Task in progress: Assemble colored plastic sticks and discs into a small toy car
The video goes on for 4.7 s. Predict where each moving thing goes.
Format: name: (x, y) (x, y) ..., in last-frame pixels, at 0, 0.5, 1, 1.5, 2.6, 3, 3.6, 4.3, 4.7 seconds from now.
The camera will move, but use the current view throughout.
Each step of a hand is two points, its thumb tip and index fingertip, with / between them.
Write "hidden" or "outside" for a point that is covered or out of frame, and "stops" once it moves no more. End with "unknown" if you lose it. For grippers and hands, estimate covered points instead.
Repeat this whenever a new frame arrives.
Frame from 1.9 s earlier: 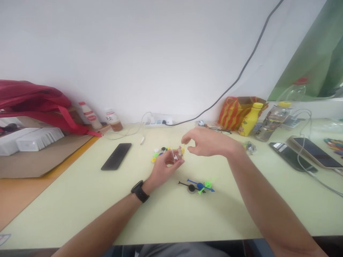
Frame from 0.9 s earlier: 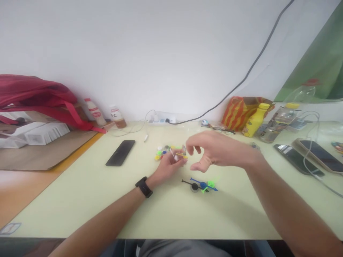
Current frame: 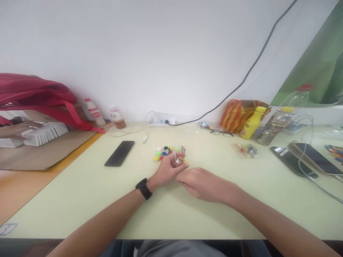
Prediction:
black stick-and-disc assembly: (192, 157) (191, 140) (189, 159) (185, 154) (185, 155) (187, 157) stops
blue stick-and-disc assembly: (201, 185) (201, 185) (201, 185) (201, 185) (193, 178) (203, 166) (185, 133) (176, 155) (176, 156)
left hand: (188, 166)/(185, 156) (189, 166)/(185, 159) (188, 164)/(185, 156) (186, 160)/(183, 156) (186, 160)/(182, 156) (187, 161)/(185, 157) (187, 162)/(183, 154) (185, 161)/(178, 164) (186, 160)/(178, 164)
right hand: (188, 183)/(188, 191) (193, 130)/(190, 131) (220, 147)/(219, 150) (199, 162)/(196, 166) (195, 181)/(191, 181) (194, 158)/(188, 159) (187, 125)/(187, 126) (176, 146)/(175, 150) (179, 151)/(175, 151)

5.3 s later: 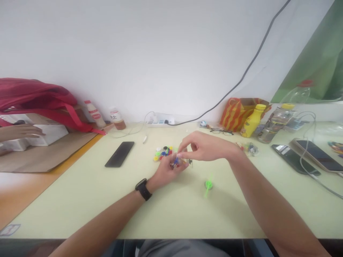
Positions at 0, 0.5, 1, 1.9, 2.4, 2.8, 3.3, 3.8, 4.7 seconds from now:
black stick-and-disc assembly: (190, 161) (190, 162) (191, 180) (191, 182) (191, 177) (195, 170) (194, 167) (194, 166) (195, 170)
green stick-and-disc assembly: (208, 184) (208, 184) (208, 184) (208, 184) (208, 184) (208, 184) hidden hidden (185, 163)
left hand: (187, 164)/(182, 167) (187, 165)/(185, 164) (189, 180)/(190, 172) (188, 184)/(191, 173) (189, 178)/(189, 170) (192, 173)/(192, 166) (193, 178)/(191, 164) (193, 176)/(190, 164) (190, 167)/(191, 159)
right hand: (181, 156)/(180, 162) (185, 148)/(176, 153) (184, 153)/(179, 155) (180, 154)/(181, 158) (180, 156)/(182, 159) (201, 135)/(201, 139) (208, 175)/(207, 182) (187, 141)/(184, 143) (193, 161)/(191, 163)

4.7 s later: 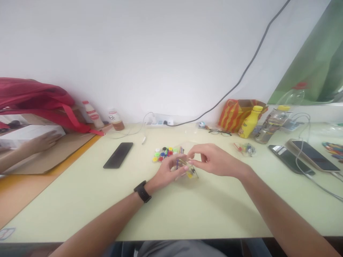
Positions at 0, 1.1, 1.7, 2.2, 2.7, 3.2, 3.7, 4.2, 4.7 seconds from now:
clear plastic bag of toy parts: (186, 167) (188, 173) (186, 170) (186, 168) (189, 177) (187, 179) (189, 182) (189, 180) (187, 174)
black stick-and-disc assembly: (194, 171) (194, 174) (192, 174) (193, 172) (196, 179) (194, 182) (196, 185) (196, 182) (194, 177)
blue stick-and-disc assembly: (177, 164) (179, 173) (177, 171) (178, 170) (180, 176) (178, 179) (180, 182) (180, 180) (179, 175)
green stick-and-disc assembly: (185, 164) (189, 171) (187, 170) (188, 167) (190, 174) (188, 177) (190, 180) (189, 178) (188, 172)
left hand: (189, 167)/(190, 160) (183, 160)/(182, 157) (176, 153)/(177, 151) (178, 154)/(176, 148) (183, 159)/(181, 161) (183, 160)/(184, 157) (184, 161)/(184, 163) (181, 164)/(182, 159) (178, 159)/(179, 157)
right hand: (192, 161)/(190, 163) (192, 156)/(191, 154) (197, 153)/(194, 150) (195, 154)/(194, 149) (191, 157)/(191, 159) (190, 158)/(190, 162) (189, 161)/(189, 162) (191, 160)/(190, 159) (196, 159)/(193, 158)

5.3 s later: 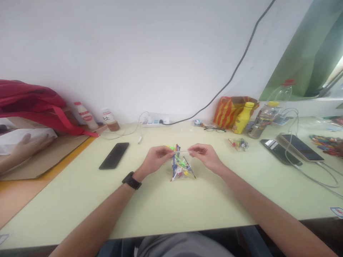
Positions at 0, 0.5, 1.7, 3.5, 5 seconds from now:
clear plastic bag of toy parts: (182, 167) (182, 167) (184, 174) (254, 157) (254, 157)
black stick-and-disc assembly: (188, 168) (188, 167) (191, 176) (264, 162) (264, 162)
green stick-and-disc assembly: (183, 164) (183, 164) (186, 171) (253, 157) (253, 157)
left hand: (175, 155)/(175, 155) (175, 156)/(175, 153) (179, 160)/(175, 164) (168, 150)/(174, 156) (167, 158)/(171, 156)
right hand: (189, 153)/(188, 152) (190, 154)/(188, 152) (190, 160)/(194, 166) (228, 169)/(229, 171) (176, 168)/(172, 161)

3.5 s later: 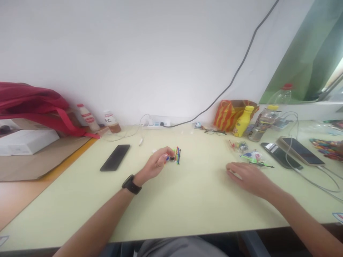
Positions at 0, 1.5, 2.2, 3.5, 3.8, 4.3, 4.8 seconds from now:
blue plastic disc: (167, 158) (167, 158) (167, 158) (173, 159) (176, 159) (182, 163) (184, 168)
blue plastic stick: (180, 154) (180, 154) (180, 154) (182, 153) (190, 151) (191, 156) (189, 167)
left hand: (169, 153)/(175, 158) (168, 160)/(172, 158) (169, 160)/(172, 158) (176, 162)/(178, 157) (180, 162)/(178, 158) (188, 172)/(185, 162) (188, 172)/(190, 168)
right hand: (229, 172)/(230, 174) (177, 170)/(173, 164) (180, 167)/(176, 155) (181, 152)/(182, 153) (190, 152)/(187, 150) (195, 157)/(191, 159) (189, 167)/(189, 165)

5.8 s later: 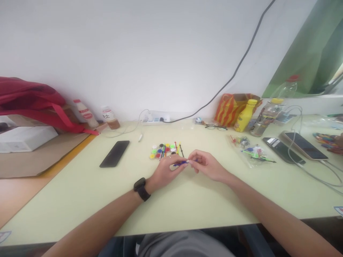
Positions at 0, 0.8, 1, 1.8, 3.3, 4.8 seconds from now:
left hand: (186, 166)/(188, 163) (186, 167)/(188, 163) (185, 167)/(186, 163) (186, 164)/(184, 160) stops
right hand: (189, 162)/(189, 163) (188, 163)/(189, 163) (189, 162)/(190, 161) (197, 152)/(193, 152) (197, 156)/(190, 154) (194, 156)/(202, 170)

